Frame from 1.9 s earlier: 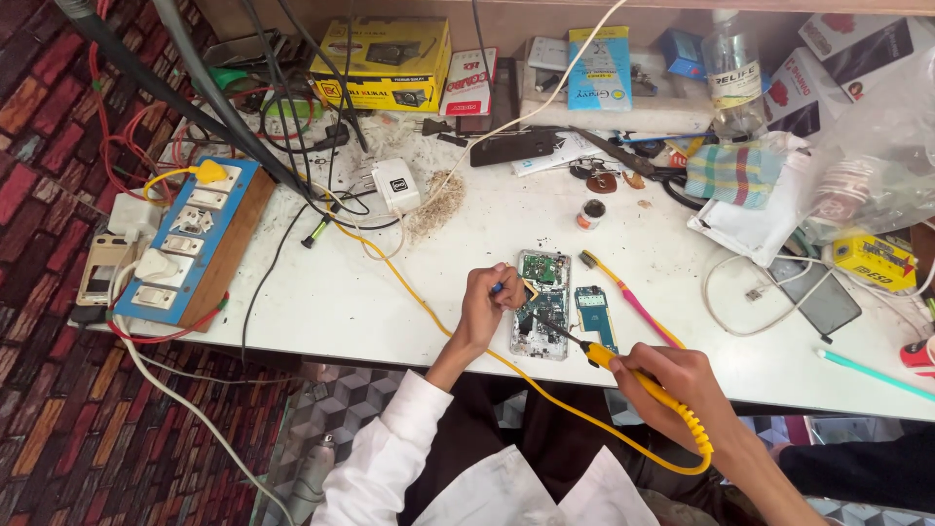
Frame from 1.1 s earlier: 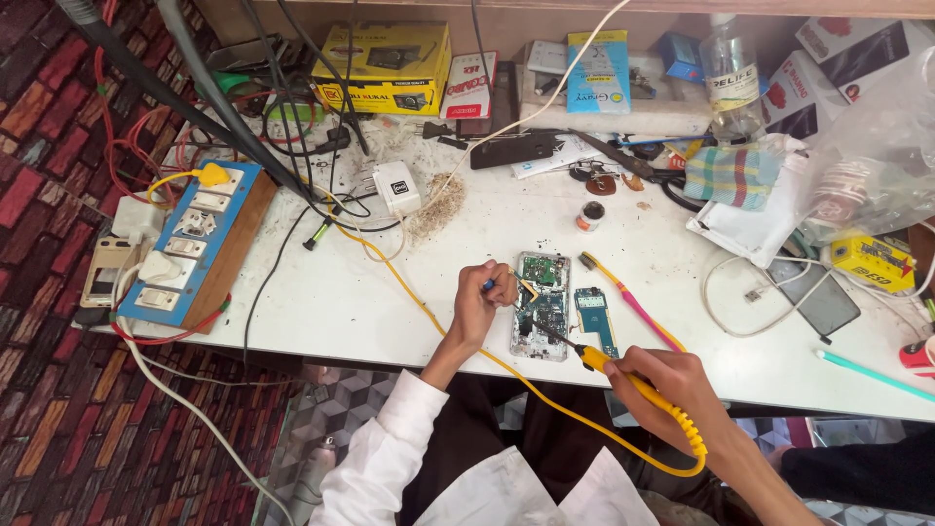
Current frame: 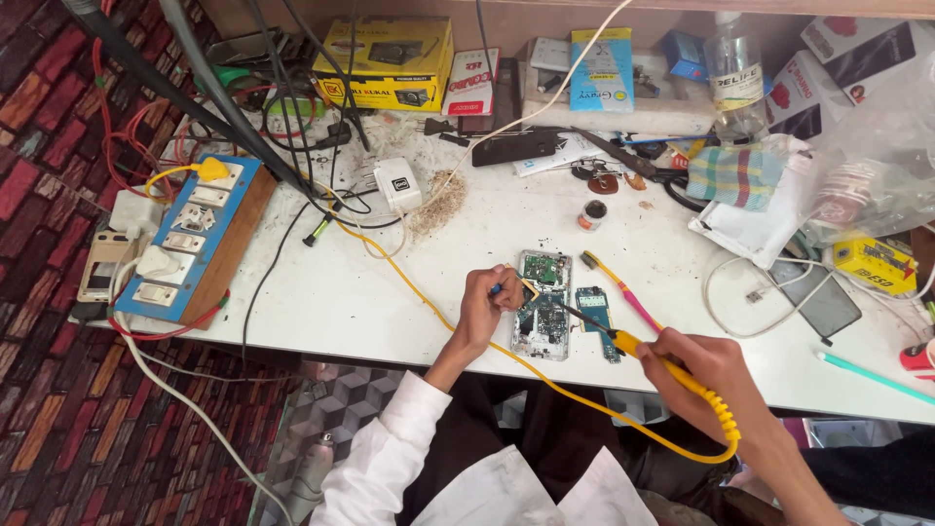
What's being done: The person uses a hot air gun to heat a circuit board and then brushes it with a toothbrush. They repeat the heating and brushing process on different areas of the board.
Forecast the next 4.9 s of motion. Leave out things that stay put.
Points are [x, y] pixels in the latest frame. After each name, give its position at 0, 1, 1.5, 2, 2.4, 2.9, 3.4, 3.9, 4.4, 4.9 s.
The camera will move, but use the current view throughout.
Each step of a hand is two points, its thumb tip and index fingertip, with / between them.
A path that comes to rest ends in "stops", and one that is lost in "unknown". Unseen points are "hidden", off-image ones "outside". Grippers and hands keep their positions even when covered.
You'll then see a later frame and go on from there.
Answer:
yellow soldering iron: [636, 348] [635, 351] [626, 358] [606, 363] [606, 364] [608, 364] [610, 363] [629, 353] [638, 351] [640, 353]
small blue-handled screwdriver: [501, 292] [502, 293] [500, 294] [501, 295] [501, 296] [487, 293] stops
left hand: [499, 269]/[489, 295] [500, 270]/[490, 295] [500, 269]/[489, 295] [501, 271]/[489, 298] [501, 271]/[489, 299] [477, 264]/[473, 294] [477, 270]/[471, 297] [476, 270]/[470, 299] [474, 272]/[468, 301] [479, 270]/[475, 299]
right hand: [641, 354]/[659, 360] [640, 356]/[658, 364] [634, 363]/[654, 367] [612, 369]/[632, 377] [612, 370]/[632, 379] [612, 368]/[633, 377] [616, 368]/[635, 377] [636, 359]/[652, 364] [645, 355]/[662, 364] [646, 357]/[662, 363]

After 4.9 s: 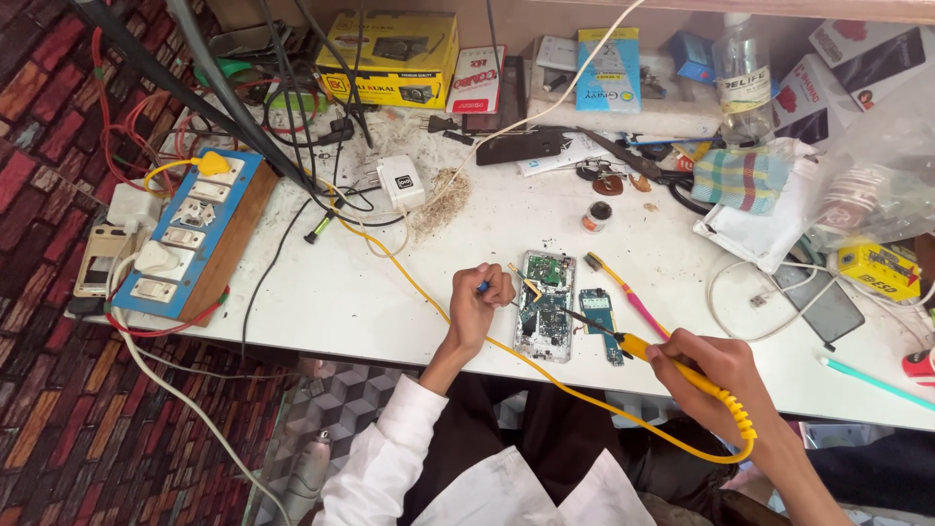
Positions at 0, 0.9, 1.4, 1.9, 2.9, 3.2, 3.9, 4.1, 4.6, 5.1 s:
yellow soldering iron: [644, 352] [644, 346] [643, 347] [644, 348] [616, 358] [615, 358] [616, 360] [620, 360] [647, 344] [645, 345]
left hand: [483, 267]/[478, 296] [501, 260]/[494, 288] [501, 260]/[492, 288] [499, 261]/[492, 289] [497, 263]/[488, 290] [495, 263]/[488, 291] [499, 265]/[490, 293] stops
right hand: [651, 356]/[666, 363] [650, 351]/[670, 360] [650, 352]/[668, 360] [654, 355]/[664, 358] [623, 361]/[640, 372] [622, 361]/[640, 374] [623, 361]/[641, 374] [628, 361]/[646, 372] [661, 348]/[669, 355] [656, 347]/[666, 354]

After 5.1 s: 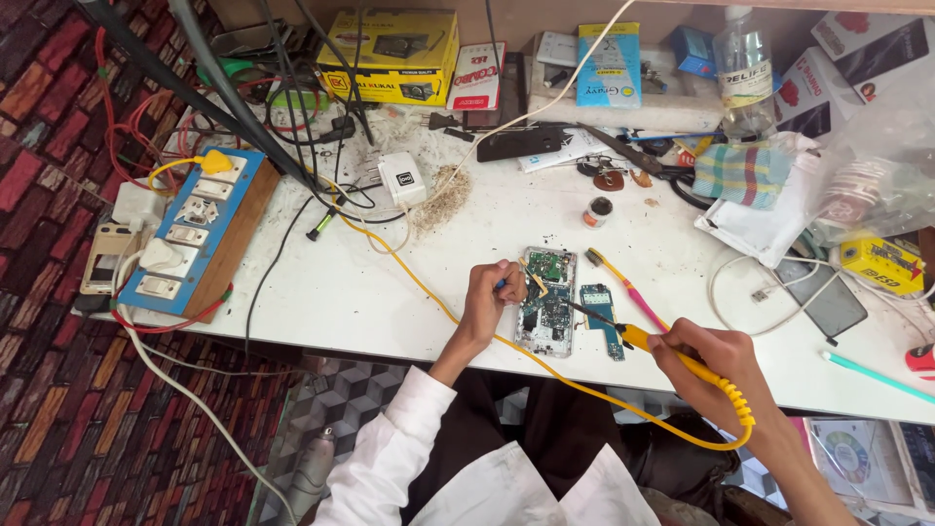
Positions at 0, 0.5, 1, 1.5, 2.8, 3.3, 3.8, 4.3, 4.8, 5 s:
yellow soldering iron: [646, 343] [649, 341] [625, 348] [628, 348] [628, 343] [628, 344] [627, 346] [631, 344] [631, 344] [640, 344]
right hand: [656, 346]/[666, 352] [662, 346]/[670, 351] [634, 353]/[645, 356] [637, 350]/[650, 355] [638, 345]/[650, 350] [637, 346]/[652, 353] [634, 349]/[649, 356] [639, 352]/[652, 353] [640, 353]/[649, 354] [649, 349]/[659, 350]

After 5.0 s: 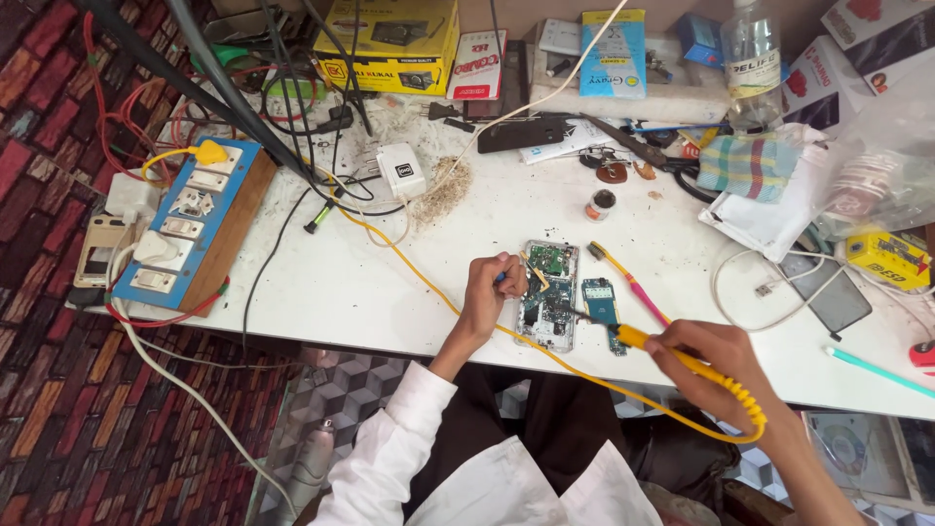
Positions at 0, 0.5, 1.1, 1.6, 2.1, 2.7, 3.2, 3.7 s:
yellow soldering iron: [643, 342] [659, 335] [655, 338] [657, 337] [656, 337] [659, 332] [659, 329] [641, 334]
right hand: [652, 347]/[662, 348] [664, 340]/[684, 345] [663, 345]/[678, 346] [664, 345]/[679, 347] [664, 339]/[682, 348] [671, 331]/[683, 341] [673, 327]/[684, 339] [655, 333]/[663, 345]

